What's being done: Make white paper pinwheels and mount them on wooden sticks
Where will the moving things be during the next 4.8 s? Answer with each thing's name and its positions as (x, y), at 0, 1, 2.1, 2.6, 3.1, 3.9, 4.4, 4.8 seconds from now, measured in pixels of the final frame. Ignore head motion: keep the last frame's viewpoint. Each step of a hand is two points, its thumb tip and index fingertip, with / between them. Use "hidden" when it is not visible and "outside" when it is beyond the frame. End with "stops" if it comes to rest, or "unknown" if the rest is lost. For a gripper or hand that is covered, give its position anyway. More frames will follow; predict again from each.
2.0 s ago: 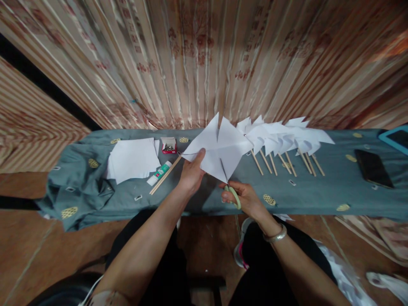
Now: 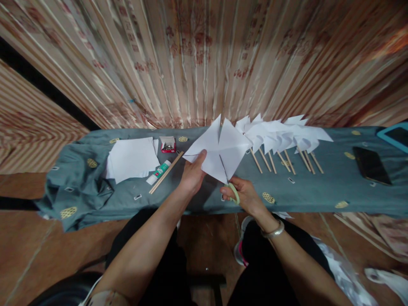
white paper square with diagonal slits: (218, 150) (222, 176) (221, 182) (215, 178) (227, 148) (179, 140) (192, 141) (197, 143)
green-handled scissors: (228, 183) (272, 172) (253, 172) (249, 168) (261, 150) (211, 191) stops
left hand: (207, 150)/(205, 147) (213, 167)/(211, 163) (212, 176)/(210, 172) (208, 171)/(205, 165) (199, 163)/(207, 160) (178, 152)/(172, 143) (191, 150)/(185, 145) (195, 152)/(189, 144)
right hand: (219, 191)/(220, 189) (253, 182)/(258, 169) (234, 184)/(241, 173) (231, 178)/(238, 171) (238, 155)/(247, 155) (201, 201)/(204, 193) (201, 196)/(202, 197) (203, 194)/(204, 197)

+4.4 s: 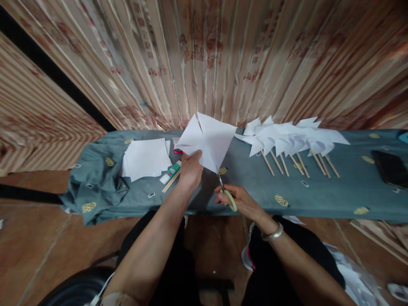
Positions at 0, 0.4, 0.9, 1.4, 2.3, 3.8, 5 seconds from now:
white paper square with diagonal slits: (207, 141) (212, 143) (212, 145) (212, 144) (210, 144) (211, 143) (217, 149)
left hand: (205, 150)/(199, 145) (209, 152)/(203, 144) (210, 153)/(206, 145) (210, 153)/(204, 142) (208, 153)/(202, 150) (208, 151)/(202, 150) (212, 156)/(207, 150)

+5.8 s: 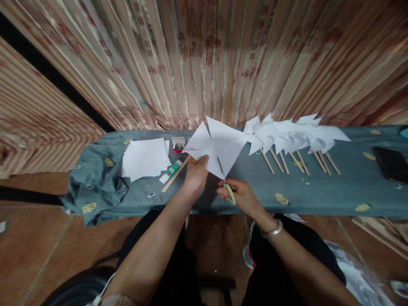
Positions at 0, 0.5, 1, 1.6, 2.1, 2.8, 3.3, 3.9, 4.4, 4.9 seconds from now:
white paper square with diagonal slits: (215, 148) (218, 148) (220, 148) (219, 150) (217, 149) (215, 148) (207, 146) (217, 168) (220, 169) (215, 165)
green-handled scissors: (226, 184) (227, 181) (229, 180) (229, 181) (229, 180) (226, 180) (246, 187) (264, 177) (265, 179) (263, 175)
left hand: (212, 157)/(207, 151) (213, 157)/(213, 154) stops
right hand: (216, 190)/(217, 188) (217, 188)/(218, 188) (218, 187)/(219, 189) (218, 186)/(221, 189) (218, 186)/(222, 190) (217, 188)/(219, 189) (237, 195)/(240, 185) (261, 182)/(266, 170) (259, 176)/(262, 172) (240, 158)/(238, 156)

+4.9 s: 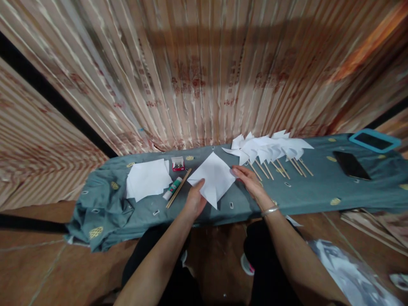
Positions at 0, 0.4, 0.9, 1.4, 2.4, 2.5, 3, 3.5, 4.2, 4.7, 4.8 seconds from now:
white paper square with diagonal slits: (213, 178) (205, 176) (209, 180) (213, 182) stops
left hand: (205, 179)/(207, 175) (199, 174)/(198, 174) (197, 178)/(196, 176) (198, 185)/(194, 171) (211, 196)/(218, 190) (211, 197)/(218, 191) (212, 197)/(219, 192) (212, 197)/(218, 191) (198, 184)/(204, 180) (191, 185)/(192, 183) (180, 186)/(180, 181)
right hand: (232, 170)/(231, 168) (218, 173)/(219, 174) (220, 175)/(221, 172) (228, 173)/(228, 166) (228, 181)/(223, 177) (228, 180)/(223, 176) (221, 183)/(213, 180) (217, 178)/(211, 175) (232, 169)/(227, 165) stops

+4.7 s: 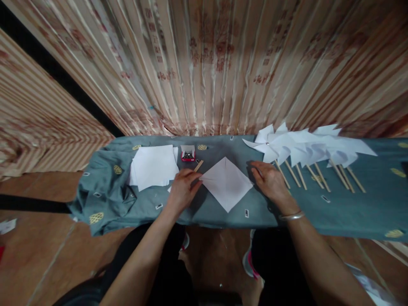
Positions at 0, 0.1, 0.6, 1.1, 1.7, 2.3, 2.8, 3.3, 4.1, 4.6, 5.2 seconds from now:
green and white glue stick: (182, 179) (182, 178) (183, 169) (225, 179) (242, 170) (234, 169) (219, 173) (219, 175) (218, 178) (219, 178) (253, 169)
white glue stick cap: (173, 185) (173, 184) (174, 179) (214, 185) (189, 175) (189, 165) stops
left hand: (200, 182)/(202, 178) (188, 180)/(188, 174) (181, 181)/(182, 175) (220, 190)/(218, 179) (189, 177)/(192, 170) (211, 177)/(211, 167) (220, 170)/(221, 169) (218, 171)/(217, 165) (217, 173)/(218, 170) (219, 173)/(220, 168) (230, 193)/(231, 179)
right hand: (254, 169)/(249, 164) (253, 169)/(247, 164) (244, 168)/(240, 164) (230, 177)/(226, 175) (247, 163)/(243, 167) (239, 170)/(243, 167) (232, 176)/(225, 172) (227, 184)/(225, 175) (226, 187)/(221, 182) (228, 185)/(223, 181) (251, 170)/(251, 170)

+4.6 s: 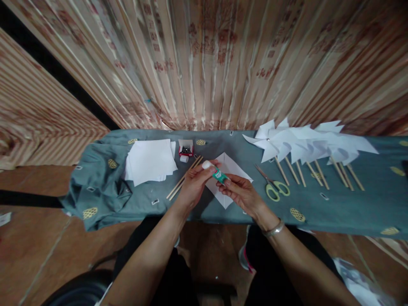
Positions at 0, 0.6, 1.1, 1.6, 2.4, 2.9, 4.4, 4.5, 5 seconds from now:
green and white glue stick: (217, 173) (252, 166) (239, 173) (237, 173) (232, 179) stops
left hand: (217, 168)/(218, 163) (228, 189)/(229, 174) (228, 201)/(229, 187) stops
right hand: (226, 182)/(221, 177) (250, 166)/(250, 166) (232, 175)/(234, 170) (231, 177)/(233, 169) (229, 183)/(228, 172) (228, 184)/(226, 175) (231, 184)/(229, 175) (231, 183)/(229, 174) (228, 181)/(227, 173)

